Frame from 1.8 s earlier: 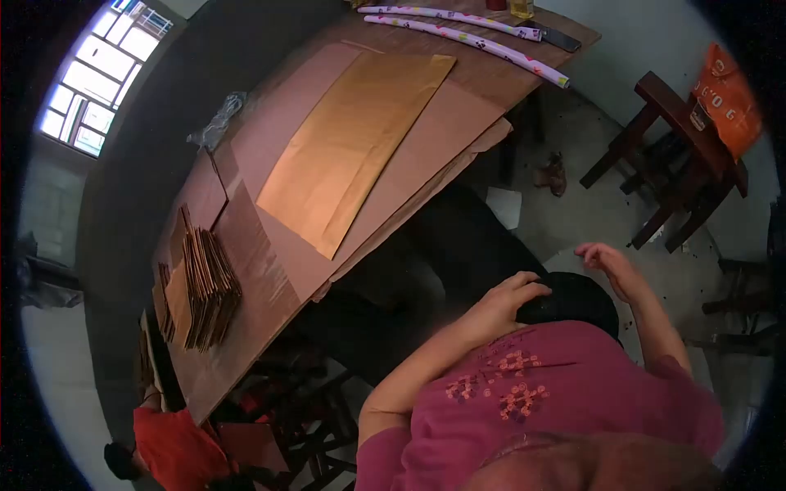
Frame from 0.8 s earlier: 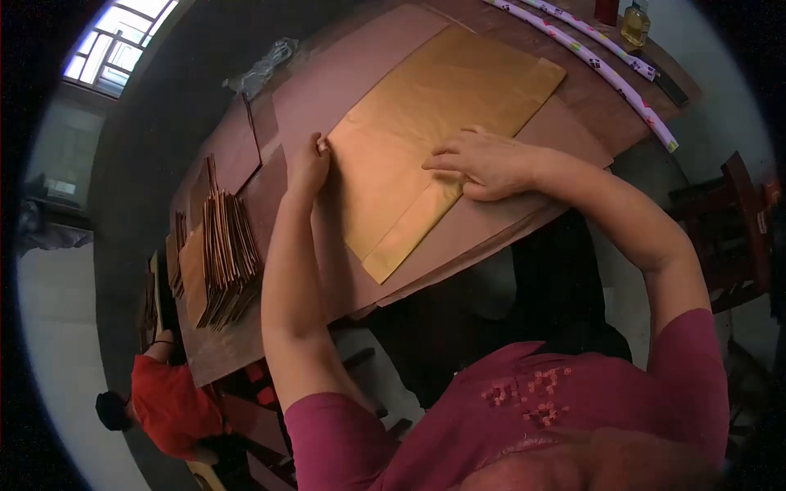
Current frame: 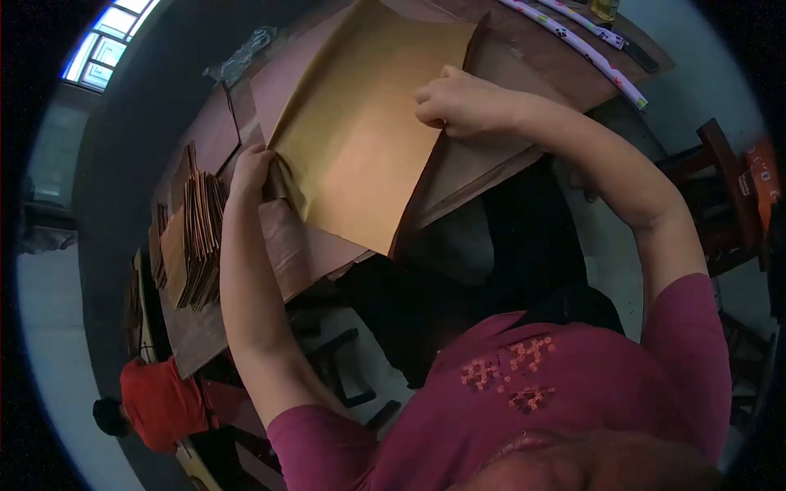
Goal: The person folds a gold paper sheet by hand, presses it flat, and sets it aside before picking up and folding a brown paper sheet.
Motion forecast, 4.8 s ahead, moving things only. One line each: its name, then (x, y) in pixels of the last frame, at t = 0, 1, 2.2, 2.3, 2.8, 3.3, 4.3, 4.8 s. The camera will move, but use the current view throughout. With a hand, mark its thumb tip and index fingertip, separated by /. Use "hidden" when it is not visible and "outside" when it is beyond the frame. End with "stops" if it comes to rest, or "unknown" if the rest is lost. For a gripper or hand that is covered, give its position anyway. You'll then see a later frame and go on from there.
gold paper sheet: (368, 129) (392, 148) (401, 165) (404, 164) (399, 171) (406, 170) (360, 115) (353, 115)
long lilac patterned roll: (577, 43) (538, 12) (432, 103) (432, 100) (503, 35) stops
left hand: (273, 150)/(279, 150) (296, 222)/(304, 226) (312, 247)/(321, 244) (312, 250)/(322, 245) (317, 270)/(302, 240) (330, 274)/(330, 259) (273, 127)/(269, 132) (273, 128)/(266, 137)
right hand: (450, 125)/(440, 125) (567, 36)/(572, 33) (521, 90)/(495, 72) (519, 84)/(492, 69) (552, 174)/(522, 156) (542, 179)/(531, 174) (388, 44)/(392, 41) (386, 42)/(388, 39)

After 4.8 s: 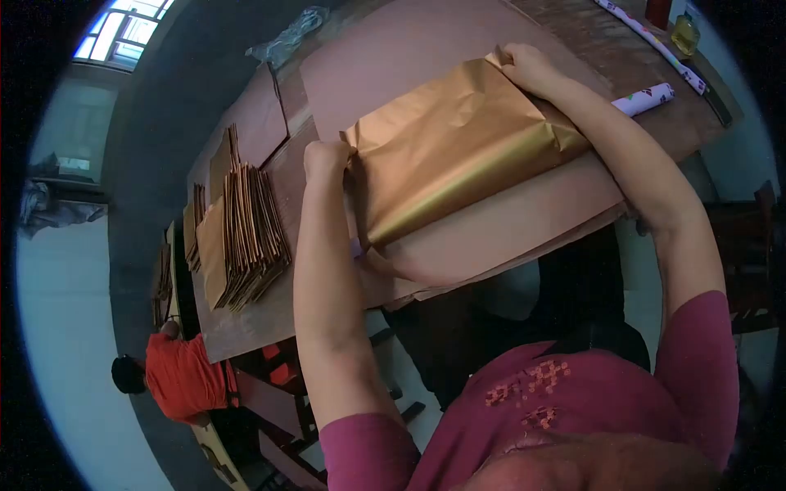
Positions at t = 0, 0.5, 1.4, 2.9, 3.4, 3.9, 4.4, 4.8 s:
gold paper sheet: (452, 150) (451, 143) (483, 149) (473, 101) (486, 153) (488, 166) (479, 172) (494, 161)
left hand: (351, 149)/(342, 158) (340, 139)/(344, 143) (279, 218)/(268, 187) (339, 169)/(346, 162) (387, 238)/(398, 226) (385, 246)/(400, 228) (382, 247)/(394, 226) (461, 177)/(449, 137)
right hand: (502, 65)/(504, 59) (507, 62)/(512, 57) (630, 90)/(621, 75) (576, 86)/(569, 79) (590, 151)/(589, 146) (601, 168)/(597, 162) (602, 167)/(597, 164) (602, 174)/(599, 171)

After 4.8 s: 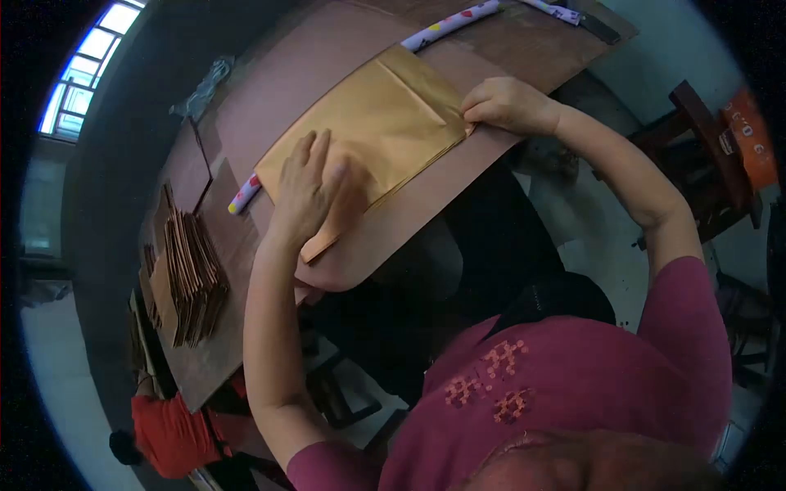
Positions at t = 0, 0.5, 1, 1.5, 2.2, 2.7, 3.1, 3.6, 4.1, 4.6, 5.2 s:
gold paper sheet: (366, 141) (378, 129) (381, 130) (373, 140) (367, 136) (365, 136) (369, 137) (371, 134) (368, 149) (372, 132) (362, 149)
long lilac patterned roll: (436, 31) (420, 35) (436, 36) (528, 29) (431, 134) (447, 149) (485, 173) (473, 160) (514, 128) (499, 116) (445, 149)
left hand: (338, 164)/(324, 133) (393, 144)/(376, 108) (393, 145)/(379, 107) (396, 149)/(383, 109) (334, 122)/(324, 105) (352, 123)/(338, 109) (351, 118)/(318, 96) (351, 120)/(315, 89) (352, 138)/(319, 109) (352, 127)/(316, 100) (326, 127)/(309, 102)
right hand: (480, 123)/(476, 121) (455, 49)/(441, 39) (481, 29)/(467, 16) (692, 54)/(685, 37) (515, 209)/(521, 204) (566, 238)/(553, 193) (598, 266)/(586, 221) (550, 220)/(538, 178) (539, 144)/(538, 118) (529, 140)/(520, 111) (504, 171)/(491, 139)

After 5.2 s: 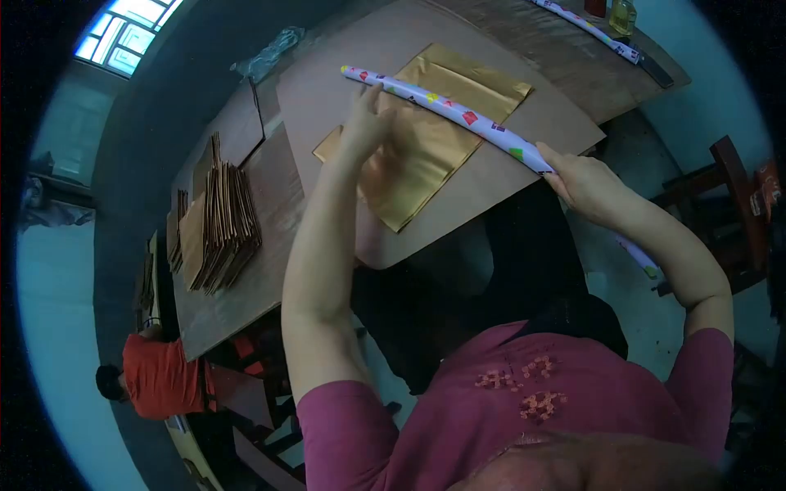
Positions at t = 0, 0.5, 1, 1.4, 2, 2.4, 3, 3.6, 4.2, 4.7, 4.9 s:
long lilac patterned roll: (506, 140) (497, 156) (505, 147) (503, 164) (563, 108) (540, 32) (574, 40) stops
left hand: (392, 107)/(380, 82) (383, 189)/(359, 154) (383, 189)/(357, 156) (395, 203)/(357, 157) (398, 208)/(357, 158) (397, 206)/(354, 157) (392, 203)/(355, 160) (377, 161)/(357, 128) (337, 149)/(322, 125) (336, 131)/(336, 137) (329, 139)/(332, 144)
right hand: (551, 177)/(543, 147) (547, 193)/(534, 158) (559, 187)/(552, 155) (548, 206)/(543, 171) (583, 133)/(583, 117) (586, 57)/(565, 24) (391, 149)/(389, 111) (392, 150)/(390, 111) unknown

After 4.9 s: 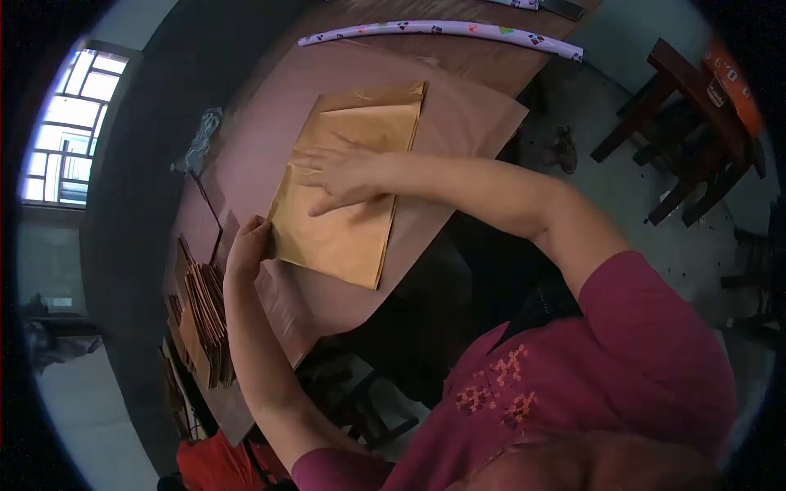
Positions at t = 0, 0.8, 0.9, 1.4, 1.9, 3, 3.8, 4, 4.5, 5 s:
gold paper sheet: (350, 182) (323, 190) (317, 180) (315, 148) (211, 116) (362, 200) (348, 215) (337, 233) (351, 228) (349, 222)
left hand: (267, 224)/(272, 227) (214, 265)/(245, 241) (201, 267)/(231, 232) (173, 202)/(184, 172) (125, 188)/(134, 167) (307, 263)/(310, 257) (304, 263)/(289, 248) (304, 266)/(288, 254) (310, 268)/(289, 259) (300, 273)/(282, 259)
right hand: (317, 212)/(298, 177) (359, 161)/(342, 155) (335, 134)/(321, 137) (254, 35)/(258, 40) (291, 4)/(270, 11) (383, 137)/(391, 143) (375, 144)/(366, 139) (384, 178)/(366, 178) (404, 203)/(397, 198) (367, 158)/(368, 157)

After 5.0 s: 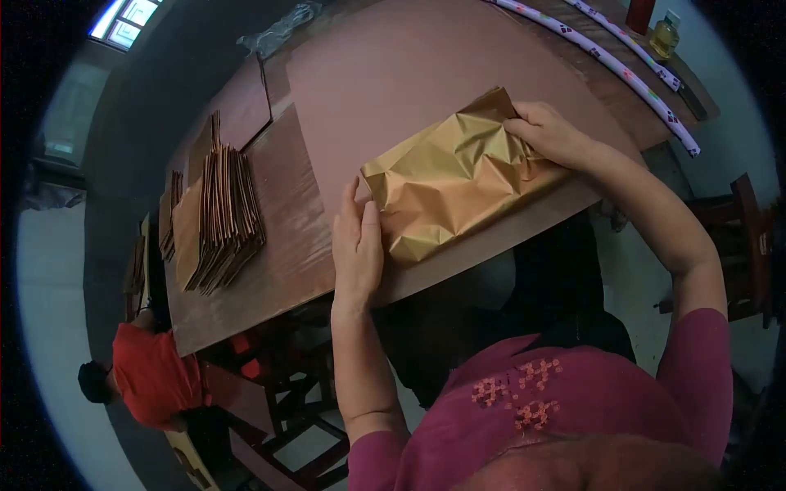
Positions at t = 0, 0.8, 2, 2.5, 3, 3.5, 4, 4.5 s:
gold paper sheet: (457, 178) (454, 187) (454, 185) (460, 185) (464, 182) (472, 164) (490, 166) (473, 168)
left hand: (374, 206)/(352, 180) (415, 246)/(351, 178) (392, 241)/(374, 203) (396, 210)/(373, 209) (440, 216)/(434, 206) (475, 231)/(462, 179) (482, 242)/(460, 179) (466, 220)/(457, 180)
right hand: (506, 126)/(501, 125) (506, 123)/(504, 118) (506, 118)/(511, 114) (503, 119)/(509, 115) (500, 118)/(503, 115) (513, 200)/(505, 148) (549, 226)/(552, 166) (470, 196)/(458, 149)

